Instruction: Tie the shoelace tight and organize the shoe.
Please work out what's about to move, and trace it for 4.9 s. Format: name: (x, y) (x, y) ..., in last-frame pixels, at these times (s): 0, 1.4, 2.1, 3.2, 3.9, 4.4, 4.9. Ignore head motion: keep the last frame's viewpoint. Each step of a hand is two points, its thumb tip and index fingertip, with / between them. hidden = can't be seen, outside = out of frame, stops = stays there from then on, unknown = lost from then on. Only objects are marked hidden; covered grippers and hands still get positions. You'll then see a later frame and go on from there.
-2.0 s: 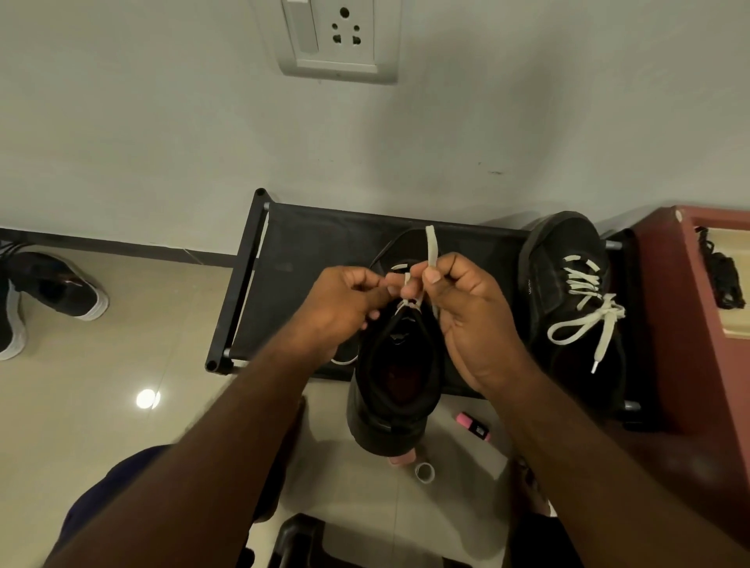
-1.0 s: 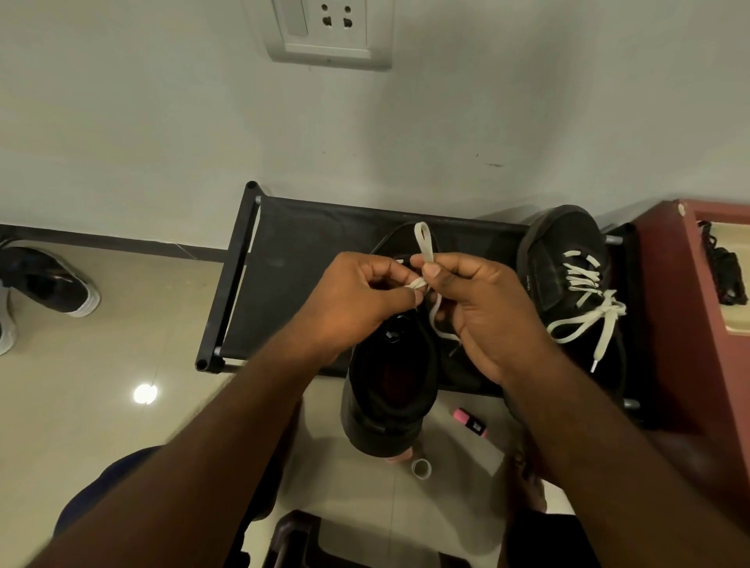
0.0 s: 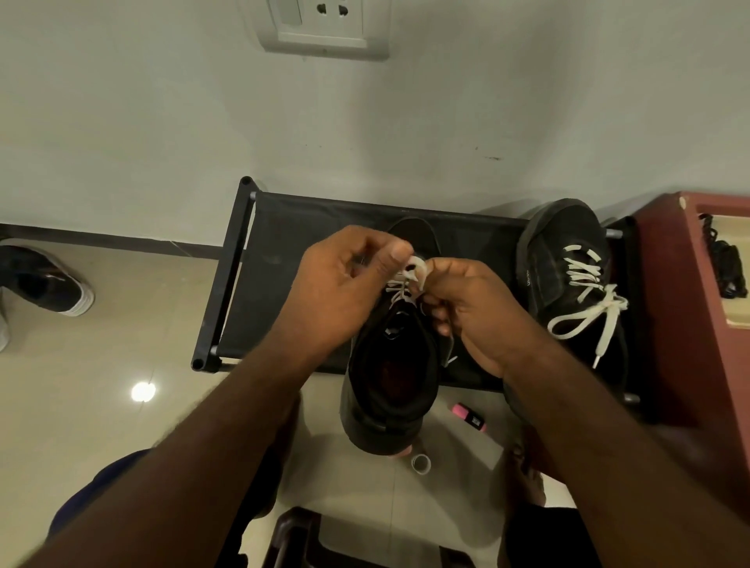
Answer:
black sneaker with white laces: (395, 337) (395, 337) (393, 347) (384, 339) (386, 286) (376, 359) outside
black sneaker with white laces: (571, 302) (571, 302) (571, 302) (517, 312) (475, 282) (487, 320) (531, 519)
left hand: (412, 245)/(401, 249) (311, 233)/(307, 251) (407, 286)/(413, 285) (402, 413)/(407, 377) (395, 376)/(407, 333) (379, 442)/(409, 388) outside
right hand: (414, 271)/(406, 291) (440, 306)/(444, 299) (436, 287)/(435, 257) (492, 408)/(498, 403) (442, 380)/(446, 361) (452, 444)/(458, 429) outside

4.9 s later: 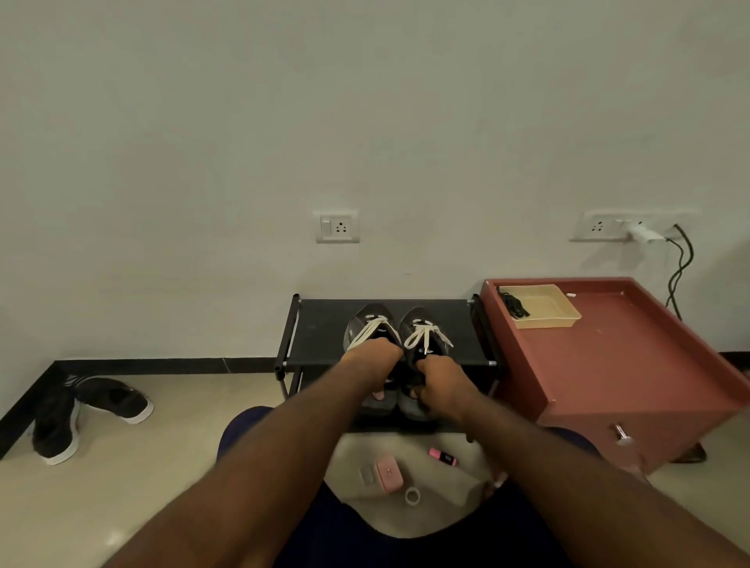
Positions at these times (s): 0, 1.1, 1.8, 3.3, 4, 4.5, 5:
black sneaker with white laces: (373, 345) (383, 407) (379, 384) hidden hidden hidden (378, 388)
black sneaker with white laces: (423, 349) (427, 411) (403, 390) hidden hidden hidden (409, 390)
left hand: (374, 397)/(392, 367) (399, 450)/(402, 427) (381, 403)/(383, 392) (378, 378)/(377, 387) (378, 376)/(375, 379) (376, 376)/(376, 384) (388, 467)/(373, 465)
right hand: (415, 391)/(419, 385) (427, 446)/(431, 446) (402, 406)/(407, 409) (406, 377)/(407, 388) (407, 383)/(405, 389) (410, 379)/(403, 387) (423, 451)/(423, 458)

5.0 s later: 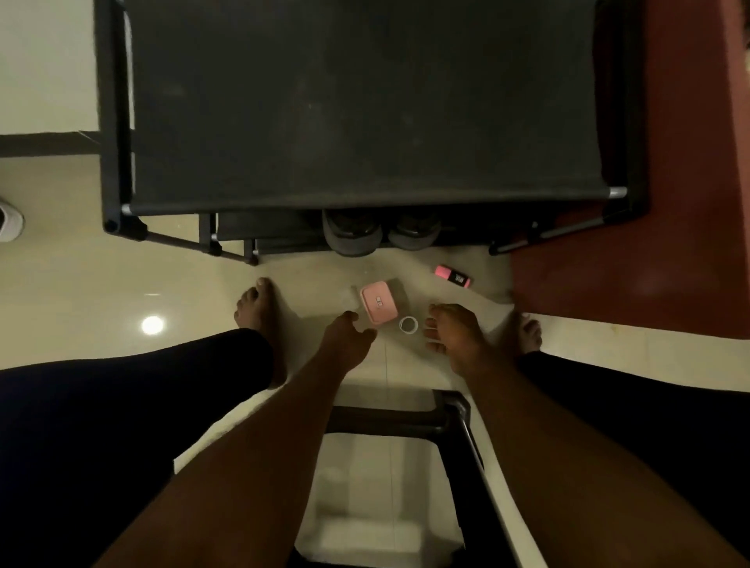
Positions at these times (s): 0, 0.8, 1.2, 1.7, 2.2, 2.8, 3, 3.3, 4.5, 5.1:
small white tape roll: (408, 324) (406, 324) (415, 318) (465, 306) outside outside outside outside outside outside
small translucent plastic packet: (352, 300) hidden hidden (419, 288) (739, 195) outside outside outside hidden hidden
left hand: (375, 330)/(356, 317) (349, 313)/(350, 280) (354, 306)/(348, 304) (425, 299)/(428, 291) (700, 209)/(704, 211) outside outside outside/(731, 31) outside outside/(745, 154)
right hand: (429, 308)/(428, 311) (404, 331)/(408, 310) (411, 322)/(417, 308) (463, 281)/(458, 288) outside/(747, 192) outside outside outside outside outside

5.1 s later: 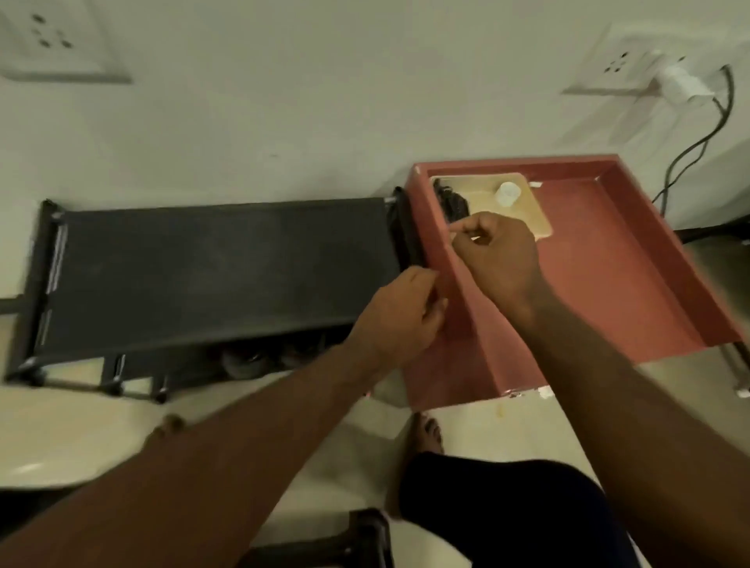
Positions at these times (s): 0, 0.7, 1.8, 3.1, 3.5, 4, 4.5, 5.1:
small pink case: (290, 429) (290, 429) (315, 397) (564, 210) (504, 212) (518, 178) (491, 195) (486, 189)
pink and black highlighter: (353, 388) (353, 388) (346, 407) (642, 246) (535, 239) (530, 201) (504, 209) (513, 189)
left hand: (443, 300)/(439, 289) (292, 460)/(272, 436) (332, 405)/(304, 388) (567, 232)/(545, 232) (500, 227)/(484, 229) (467, 209)/(464, 184) (464, 226)/(464, 200) (474, 230)/(463, 202)
right hand: (454, 235)/(446, 231) (331, 429)/(341, 406) (329, 395)/(323, 400) (580, 264)/(591, 268) (493, 254)/(531, 254) (501, 198)/(529, 185) (481, 214)/(504, 196) (497, 184)/(510, 179)

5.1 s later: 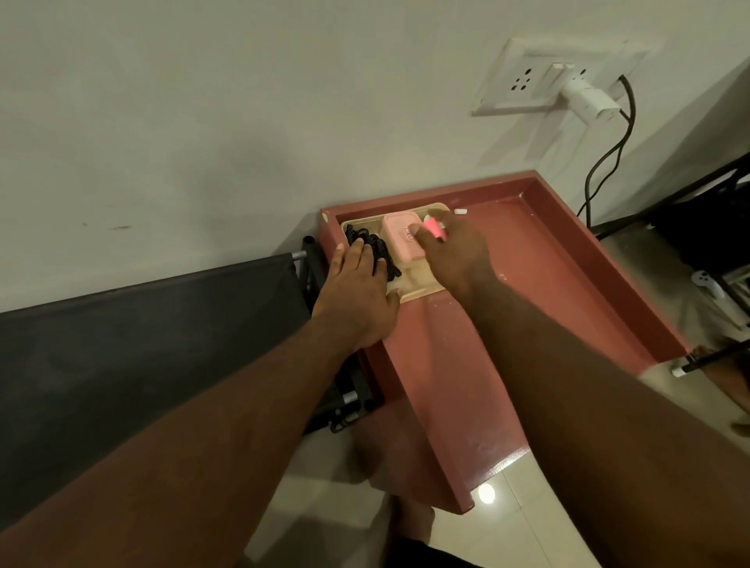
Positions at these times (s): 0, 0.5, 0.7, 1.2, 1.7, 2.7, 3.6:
pink and black highlighter: (436, 230) (444, 268) (439, 276) (428, 281) (437, 276) stops
small white tape roll: (435, 225) (435, 225) (435, 225) (435, 225) (430, 219) (443, 250) (442, 259)
left hand: (399, 285)/(382, 251) (399, 285)/(396, 254) (400, 286)/(395, 253) (400, 286)/(392, 256) (401, 285)/(389, 245) (400, 286)/(398, 253) (397, 284)/(378, 244)
right hand: (416, 227)/(431, 217) (443, 248)/(453, 255) (444, 248)/(462, 251) (425, 274)/(443, 266) (419, 231)/(432, 219) (439, 248)/(447, 249) (441, 231)/(442, 224)

